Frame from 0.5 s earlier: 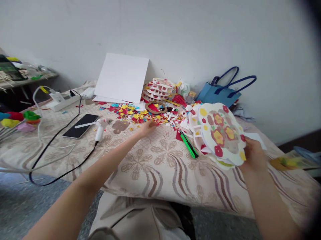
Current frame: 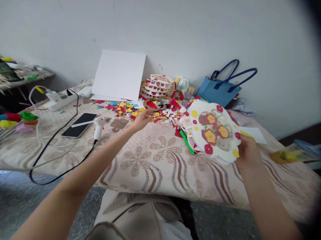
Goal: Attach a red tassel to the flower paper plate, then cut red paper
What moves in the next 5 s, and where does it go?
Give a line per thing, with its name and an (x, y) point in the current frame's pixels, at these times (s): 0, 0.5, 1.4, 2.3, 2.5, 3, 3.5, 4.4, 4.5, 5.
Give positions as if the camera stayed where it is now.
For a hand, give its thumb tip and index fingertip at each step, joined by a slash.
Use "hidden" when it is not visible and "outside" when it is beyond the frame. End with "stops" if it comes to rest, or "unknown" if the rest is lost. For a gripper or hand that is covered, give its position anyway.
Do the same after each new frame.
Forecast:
flower paper plate with red tassel: (214, 130) (196, 142) hidden (159, 165) stops
left hand: (156, 121)/(156, 116) (146, 116)/(145, 118) (113, 99)/(109, 103) (144, 98)/(156, 110) (145, 99)/(158, 110) (146, 102)/(159, 115) (145, 102)/(160, 113) (153, 115)/(149, 112) (155, 120)/(152, 117) (138, 163)/(137, 155)
right hand: (235, 135)/(231, 129) (217, 144)/(215, 139) unknown

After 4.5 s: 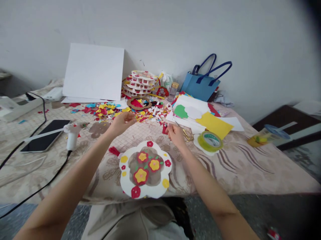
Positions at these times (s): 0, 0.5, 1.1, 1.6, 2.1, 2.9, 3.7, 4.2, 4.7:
flower paper plate with red tassel: (145, 169) (146, 170) (138, 147) stops
left hand: (138, 120)/(135, 118) (122, 171)/(121, 162) (125, 133)/(121, 128) unknown
right hand: (165, 125)/(166, 132) (160, 149)/(164, 153) (157, 145)/(161, 148) (170, 144)/(170, 144) (182, 143)/(182, 147) (177, 139)/(176, 135) (179, 135)/(178, 134) (177, 136)/(176, 135) (186, 133)/(184, 130)

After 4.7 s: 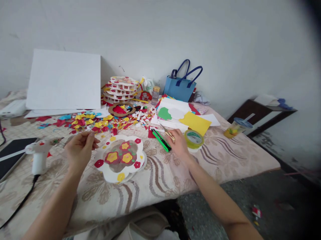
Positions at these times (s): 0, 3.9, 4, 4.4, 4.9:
red paper sheet: hidden (190, 104) (189, 106) (185, 110) (185, 110)
left hand: (96, 135)/(95, 134) (123, 196)/(127, 190) (121, 197)/(125, 190) (117, 197)/(120, 189) (106, 191)/(104, 182)
right hand: (170, 135)/(168, 132) (206, 108)/(205, 108) unknown

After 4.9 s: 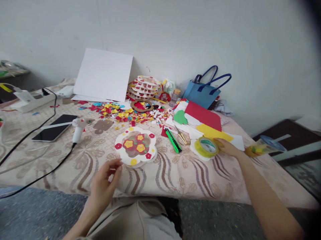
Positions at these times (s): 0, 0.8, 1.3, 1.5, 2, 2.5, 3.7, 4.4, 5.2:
flower paper plate with red tassel: (136, 145) (135, 144) (132, 135) stops
red paper sheet: (204, 115) (204, 115) (204, 115) (204, 115) (204, 115) (204, 115) (203, 114) (203, 113) (180, 167)
left hand: (121, 168)/(120, 161) (120, 153)/(111, 145) (119, 142)/(113, 135) (118, 142)/(111, 135) (139, 162)/(140, 163) (149, 152)/(154, 147) (142, 175)/(146, 169) (149, 172)/(155, 168) (146, 169)/(152, 154)
right hand: (217, 145)/(214, 140) (151, 147)/(155, 148) (147, 139)/(150, 139) (148, 138)/(150, 139) (176, 141)/(176, 138) (169, 141)/(167, 139) (203, 126)/(203, 123) (205, 123)/(207, 120) (175, 154)/(171, 144)

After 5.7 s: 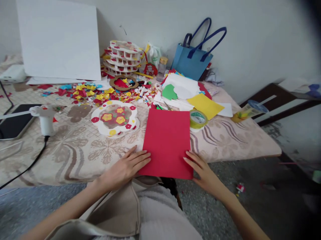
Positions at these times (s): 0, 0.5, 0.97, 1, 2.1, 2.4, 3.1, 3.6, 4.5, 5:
flower paper plate with red tassel: (114, 117) (114, 117) (114, 117) (114, 117) (114, 117) (114, 117) (114, 117) (115, 116) (114, 107) (113, 102)
red paper sheet: (168, 143) (161, 135) (161, 131) (161, 131) (162, 131) (161, 127) stops
left hand: (138, 169)/(153, 161) (141, 165)/(146, 148) (139, 155)/(140, 157) (139, 154)/(140, 157) (139, 150)/(136, 154) (140, 146)/(137, 151) (123, 138)/(123, 133) (103, 124)/(99, 134) unknown
right hand: (192, 175)/(184, 159) (189, 162)/(183, 156) (186, 153)/(188, 158) (186, 152)/(189, 158) (185, 154)/(188, 160) (185, 151)/(187, 155) (185, 150)/(186, 154) (185, 150)/(186, 153) (185, 151)/(186, 154) (185, 153)/(182, 151)

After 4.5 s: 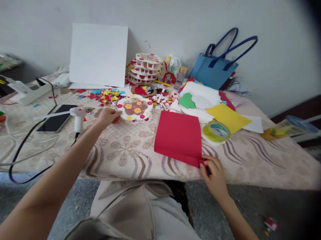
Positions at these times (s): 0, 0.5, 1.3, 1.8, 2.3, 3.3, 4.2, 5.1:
red paper sheet: (179, 137) (178, 137) (174, 132) stops
right hand: (202, 164)/(203, 168) (202, 167)/(199, 164) (197, 157)/(198, 161) (196, 156)/(198, 160) (196, 156)/(198, 160) (197, 158)/(198, 157) (197, 157)/(198, 157) (191, 162)/(188, 153)

